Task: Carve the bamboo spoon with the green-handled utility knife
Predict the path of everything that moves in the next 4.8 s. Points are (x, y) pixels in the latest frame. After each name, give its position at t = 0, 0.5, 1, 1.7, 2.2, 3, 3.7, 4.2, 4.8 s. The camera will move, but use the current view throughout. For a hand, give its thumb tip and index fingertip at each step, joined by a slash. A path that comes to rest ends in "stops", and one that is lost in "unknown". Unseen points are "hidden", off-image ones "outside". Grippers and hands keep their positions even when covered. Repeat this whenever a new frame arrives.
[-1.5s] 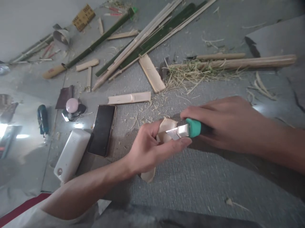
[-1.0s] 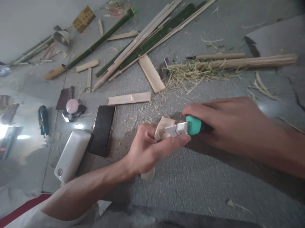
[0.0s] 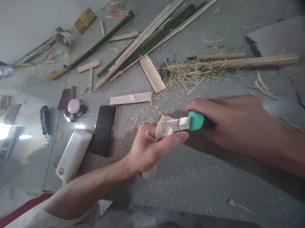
left hand: (195, 140)/(160, 153) (200, 143)/(159, 152) (199, 145)/(161, 152) (194, 149)/(175, 148) (193, 145)/(164, 149) (195, 140)/(163, 151) (196, 145)/(163, 150) (191, 143)/(167, 148) (191, 144)/(166, 147)
right hand: (188, 122)/(194, 117) (189, 120)/(192, 117) (188, 121)/(191, 117) (189, 123)/(197, 120) (194, 124)/(193, 121) (190, 119)/(197, 114) (188, 123)/(192, 118) (193, 125)/(190, 122) (193, 124)/(189, 122)

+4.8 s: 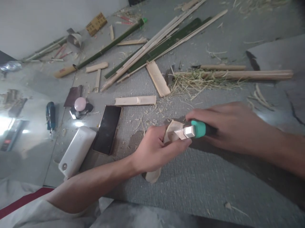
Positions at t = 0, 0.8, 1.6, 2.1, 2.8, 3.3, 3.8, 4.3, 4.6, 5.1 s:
bamboo spoon: (163, 150) (162, 151) (162, 154) (163, 152) (163, 154) (165, 161) (165, 161) (163, 152) (166, 165) (162, 153)
green-handled utility knife: (199, 129) (198, 127) (194, 123) (193, 114) (191, 112) (201, 106) (225, 77) (193, 110) (199, 97) (199, 104)
left hand: (194, 146)/(169, 148) (192, 141)/(169, 149) (194, 138)/(172, 145) (193, 130)/(173, 143) (180, 131)/(180, 142) (183, 139)/(187, 148) (184, 143)/(189, 147) (170, 120)/(180, 139) (187, 138)/(188, 160) (176, 131)/(177, 139)
right hand: (195, 128)/(191, 126) (194, 127)/(191, 124) (193, 128)/(190, 124) (188, 122)/(192, 121) (187, 119)/(187, 117) (200, 114)/(199, 108) (202, 90)/(212, 79) (189, 117)/(186, 109) (186, 105)/(193, 97) (191, 111)/(199, 109)

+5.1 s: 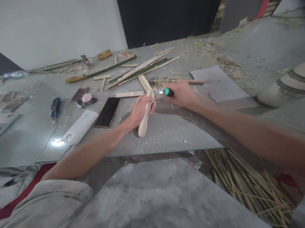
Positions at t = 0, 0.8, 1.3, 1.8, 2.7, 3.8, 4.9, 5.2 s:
bamboo spoon: (146, 114) (147, 115) (147, 118) (152, 123) (151, 112) hidden (143, 138) (147, 144)
green-handled utility knife: (166, 92) (175, 80) (166, 96) (179, 75) (167, 88) (164, 93) (163, 114) (164, 116)
left hand: (153, 98)/(154, 103) (158, 99)/(156, 107) (160, 93)/(158, 108) (165, 106)/(160, 116) (157, 89)/(161, 96) unknown
right hand: (163, 96)/(167, 95) (166, 83)/(172, 87) (160, 101)/(166, 101) (171, 78)/(177, 83) (159, 93)/(161, 88) (159, 99)/(160, 90) (157, 117)/(161, 111) (154, 117)/(160, 112)

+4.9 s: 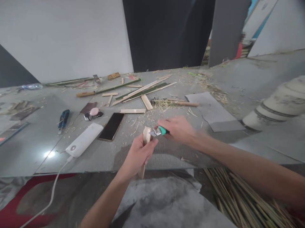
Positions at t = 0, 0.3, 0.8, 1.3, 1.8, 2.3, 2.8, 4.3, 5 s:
bamboo spoon: (144, 153) (147, 158) (130, 175) (134, 168) (170, 191) (142, 161) (139, 170) (143, 165) (137, 169)
green-handled utility knife: (162, 130) (162, 133) (172, 98) (158, 140) (162, 118) (160, 140) (158, 137) (158, 149) (188, 113)
left hand: (158, 138)/(150, 144) (163, 141)/(154, 147) (146, 157)/(137, 163) (151, 151)/(144, 157) (186, 196)/(173, 199) (159, 148)/(152, 149) (156, 157)/(154, 156) (158, 161)/(151, 162) (142, 139)/(146, 147)
right hand: (157, 134)/(160, 128) (154, 133)/(160, 129) (162, 106)/(167, 104) (160, 141)/(158, 140) (162, 121)/(165, 125) (164, 139)/(162, 140) (154, 128)/(162, 133) (159, 142)/(162, 146) (185, 114)/(188, 114)

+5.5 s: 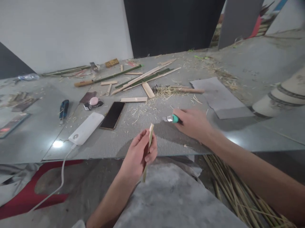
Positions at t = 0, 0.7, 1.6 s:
green-handled utility knife: (175, 118) (167, 125) (166, 126)
left hand: (153, 127)/(152, 138) (158, 136)/(153, 145) (160, 133)/(155, 144)
right hand: (174, 120)/(177, 121) (167, 124)/(168, 125) (166, 127)/(166, 128)

